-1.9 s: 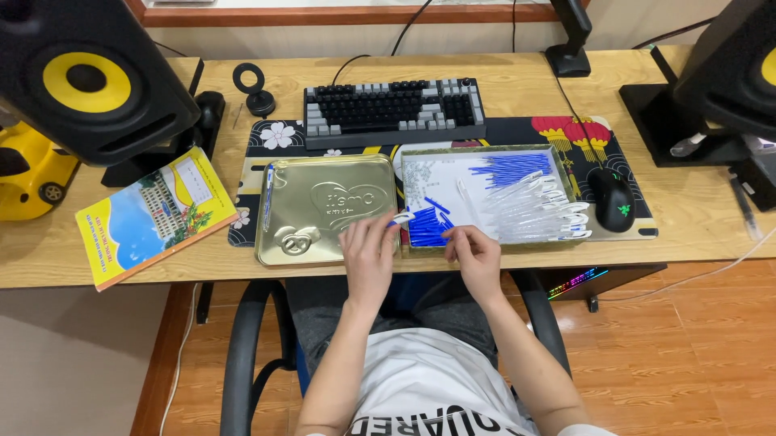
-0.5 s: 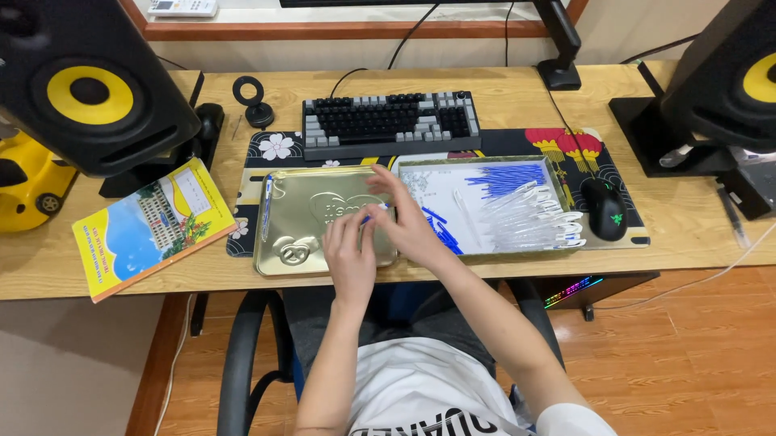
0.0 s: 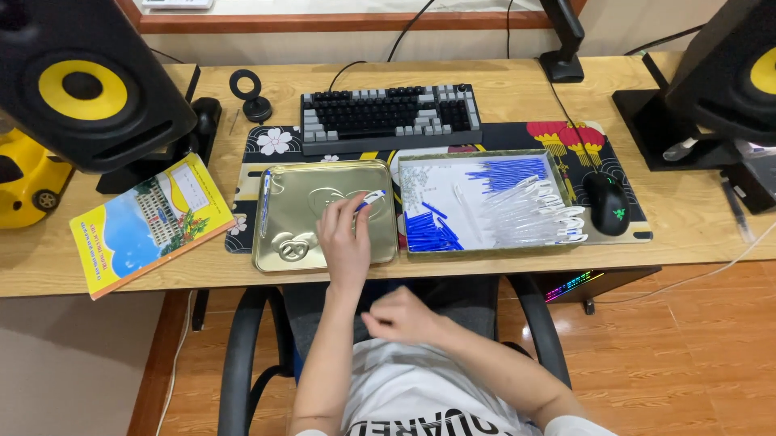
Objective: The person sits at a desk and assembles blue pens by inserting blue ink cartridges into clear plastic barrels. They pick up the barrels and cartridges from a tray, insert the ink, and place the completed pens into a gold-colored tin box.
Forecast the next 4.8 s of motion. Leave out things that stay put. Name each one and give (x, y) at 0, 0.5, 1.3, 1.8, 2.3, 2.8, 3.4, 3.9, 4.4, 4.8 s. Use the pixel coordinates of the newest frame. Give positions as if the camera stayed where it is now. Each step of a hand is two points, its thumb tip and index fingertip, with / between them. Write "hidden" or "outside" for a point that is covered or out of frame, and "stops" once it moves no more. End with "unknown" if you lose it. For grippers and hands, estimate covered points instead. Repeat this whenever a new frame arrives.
clear pen with white clip and blue button: (360, 205) (367, 206) (342, 203) (275, 181) (270, 186) stops
clear pen barrel with white clip: hidden hidden hidden hidden hidden hidden hidden hidden (507, 171) (371, 177)
left hand: (368, 206)/(365, 196) (375, 206)/(371, 198) (351, 205)/(344, 184) (282, 191)/(267, 178) (276, 192)/(260, 181) (348, 214)/(342, 205) (346, 209)/(341, 201) (346, 207)/(341, 198) (353, 197)/(347, 186) (381, 175)/(394, 172)
right hand: (362, 314)/(389, 328) (368, 330)/(391, 338) (366, 339)/(384, 349) (365, 340)/(379, 350) (415, 272)/(422, 291) (472, 216)/(472, 240) (516, 172)/(517, 179) (476, 179)/(476, 177) (493, 184)/(492, 179) (394, 219)/(380, 204)

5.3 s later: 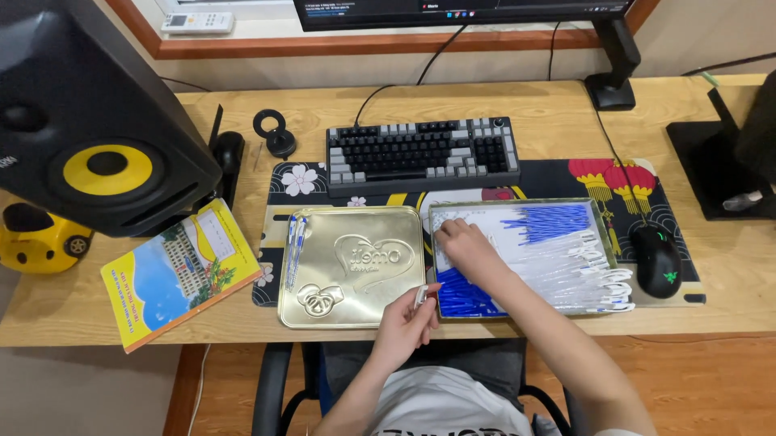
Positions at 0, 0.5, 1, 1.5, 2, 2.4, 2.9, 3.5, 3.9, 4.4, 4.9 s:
clear pen barrel with white clip: (418, 300) (434, 295) (412, 282) (414, 267) (434, 242) (434, 247) (435, 253) (423, 257) (425, 261) stops
thin blue ink cartridge: hidden hidden hidden hidden hidden hidden hidden hidden (548, 214) (513, 249) (490, 231)
left hand: (432, 301)/(440, 285) (439, 291)/(455, 291) (419, 282)/(415, 273) (421, 270)/(417, 262) (447, 245)/(446, 235) (449, 249)/(448, 238) (451, 253)/(450, 243) (438, 259)/(439, 248) (439, 263)/(440, 254) stops
right hand: (451, 247)/(441, 239) (453, 239)/(448, 239) (461, 229)/(452, 219) (446, 221)/(438, 213) (453, 222)/(453, 212) (454, 234)/(454, 227) (453, 243)/(456, 237) (541, 223)/(542, 217) (549, 220)/(547, 215) (506, 235)/(510, 221) (472, 242)/(471, 233)

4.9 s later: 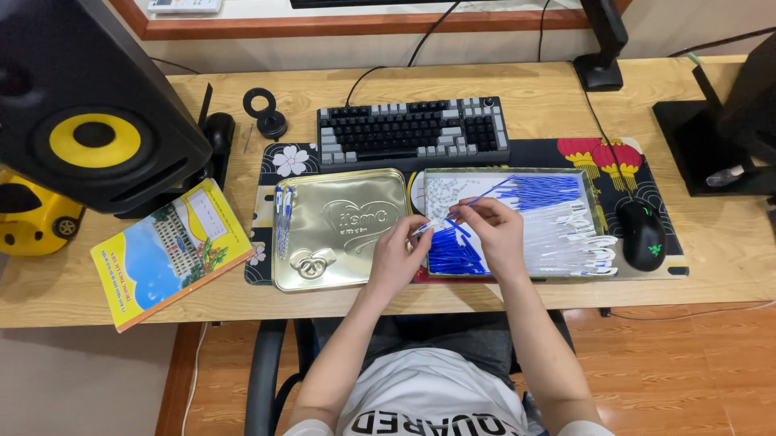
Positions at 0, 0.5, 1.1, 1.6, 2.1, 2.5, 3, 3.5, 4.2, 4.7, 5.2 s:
clear pen barrel with white clip: (417, 231) (413, 230) (416, 229) (418, 243) (422, 247) (426, 258) (422, 257) (435, 263) (417, 245) (405, 262) (407, 264)
short blue pen plunger: hidden hidden (461, 223) (455, 237) (442, 244) (447, 253) (442, 252) (439, 243) (435, 231) (422, 255) hidden
left hand: (430, 232)/(427, 222) (425, 232)/(423, 223) (428, 233)/(424, 224) (432, 245)/(428, 236) (436, 249)/(432, 243) (439, 259)/(435, 254) (435, 258)/(436, 251) (445, 264)/(453, 252) (415, 246)/(420, 237) (430, 259)/(403, 274) (431, 261)/(416, 260)
right hand: (461, 208)/(459, 200) (464, 215)/(459, 208) (459, 227)/(452, 215) (450, 238)/(444, 231) (449, 247)/(441, 243) (450, 256)/(442, 251) (466, 237)/(468, 198) (446, 244)/(447, 198) (440, 281)/(451, 310) (431, 293)/(444, 321) (425, 301)/(437, 327)

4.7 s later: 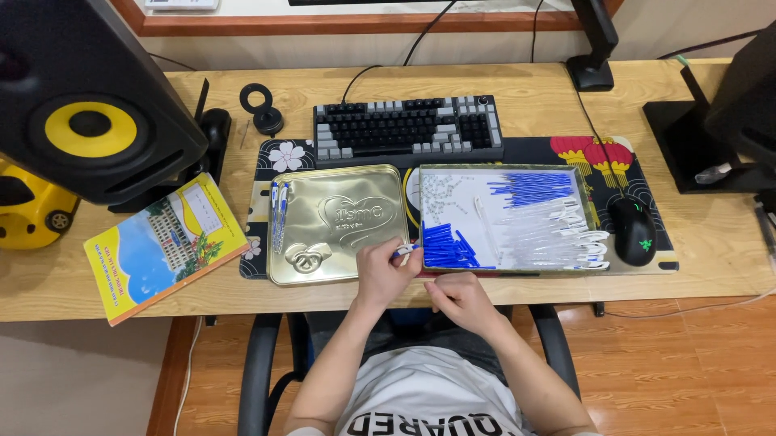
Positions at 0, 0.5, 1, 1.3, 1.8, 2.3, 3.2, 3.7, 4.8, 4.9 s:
clear pen barrel with white clip: (400, 252) (402, 253) (407, 257) (407, 260) (409, 244) (302, 194) (297, 214) stops
left hand: (425, 251)/(398, 266) (426, 252)/(411, 252) (438, 258)/(402, 269) (432, 259)/(401, 274) (427, 245)/(421, 231) (312, 210)/(299, 192) (414, 245)/(417, 239) (424, 261)/(420, 239) (407, 292)/(402, 259) (405, 287)/(397, 259)
right hand: (426, 284)/(439, 312) (419, 292)/(432, 318) (412, 299)/(427, 322) (411, 300)/(424, 322) (406, 303)/(419, 325) (407, 307)/(418, 324) (513, 226)/(514, 219) (517, 217)/(514, 210) (461, 245)/(455, 237) (452, 255)/(448, 251)

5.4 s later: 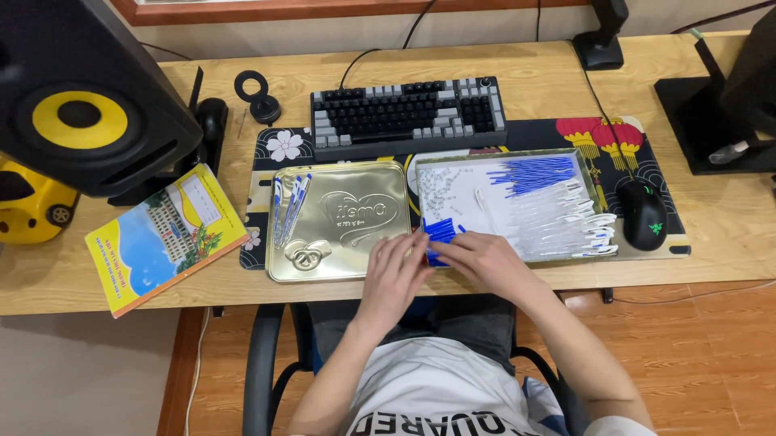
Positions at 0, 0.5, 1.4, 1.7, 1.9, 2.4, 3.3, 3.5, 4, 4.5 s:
clear pen barrel with white clip: (423, 246) (416, 248) (428, 287) (423, 286) (423, 285) (423, 288) (422, 289) (420, 290) (426, 274) (417, 222)
left hand: (431, 269)/(429, 236) (391, 265)/(399, 258) (434, 293)/(440, 270) (428, 290)/(436, 272) (428, 289)/(436, 272) (428, 293)/(436, 273) (428, 293)/(433, 276) (426, 292)/(433, 277) (430, 279)/(439, 263) (426, 226)/(431, 211)
right hand: (441, 256)/(432, 248) (450, 213)/(445, 201) (452, 267)/(451, 260) (444, 270)/(444, 262) (452, 270)/(450, 263) (444, 276)/(443, 272) (446, 280)/(442, 276) (447, 281)/(442, 275) (440, 271)/(441, 262) (469, 223)/(465, 215)

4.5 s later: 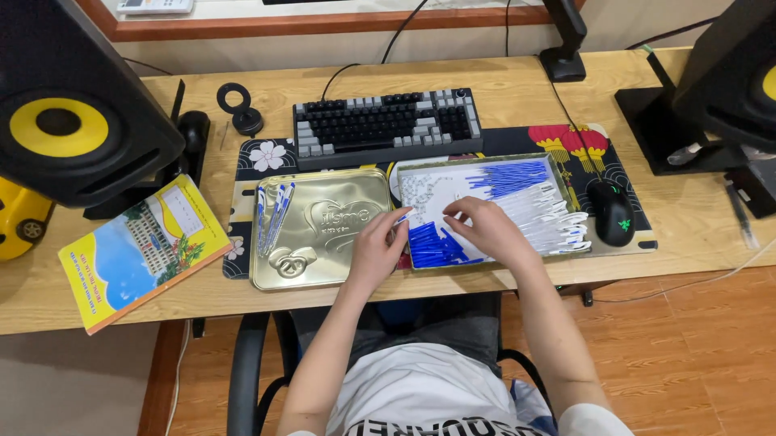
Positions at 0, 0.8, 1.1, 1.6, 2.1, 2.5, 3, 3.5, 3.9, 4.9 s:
clear pen barrel with white clip: (399, 222) (393, 212) (390, 219) (393, 239) (408, 236) (402, 233) (406, 235) (398, 231) (401, 244) (407, 245)
thin blue ink cartridge: hidden hidden (504, 171) (452, 224) (457, 206) (447, 204) (435, 217) hidden hidden hidden
short blue pen plunger: hidden hidden hidden hidden hidden hidden hidden hidden (445, 234) (439, 219)
left hand: (408, 225)/(412, 211) (401, 217)/(405, 203) (405, 221)/(403, 209) (416, 233)/(414, 230) (423, 236)/(426, 224) (420, 230)/(422, 216) (420, 237)/(422, 223) (412, 232)/(414, 218) (415, 244)/(418, 231) (423, 244)/(426, 234)
right hand: (449, 221)/(444, 214) (508, 189)/(506, 185) (502, 172)/(502, 166) (454, 206)/(445, 199) (451, 195)/(465, 173) (472, 186)/(478, 178) (452, 205)/(462, 196) (444, 242)/(439, 230) (447, 242)/(443, 227) (444, 209)/(442, 199)

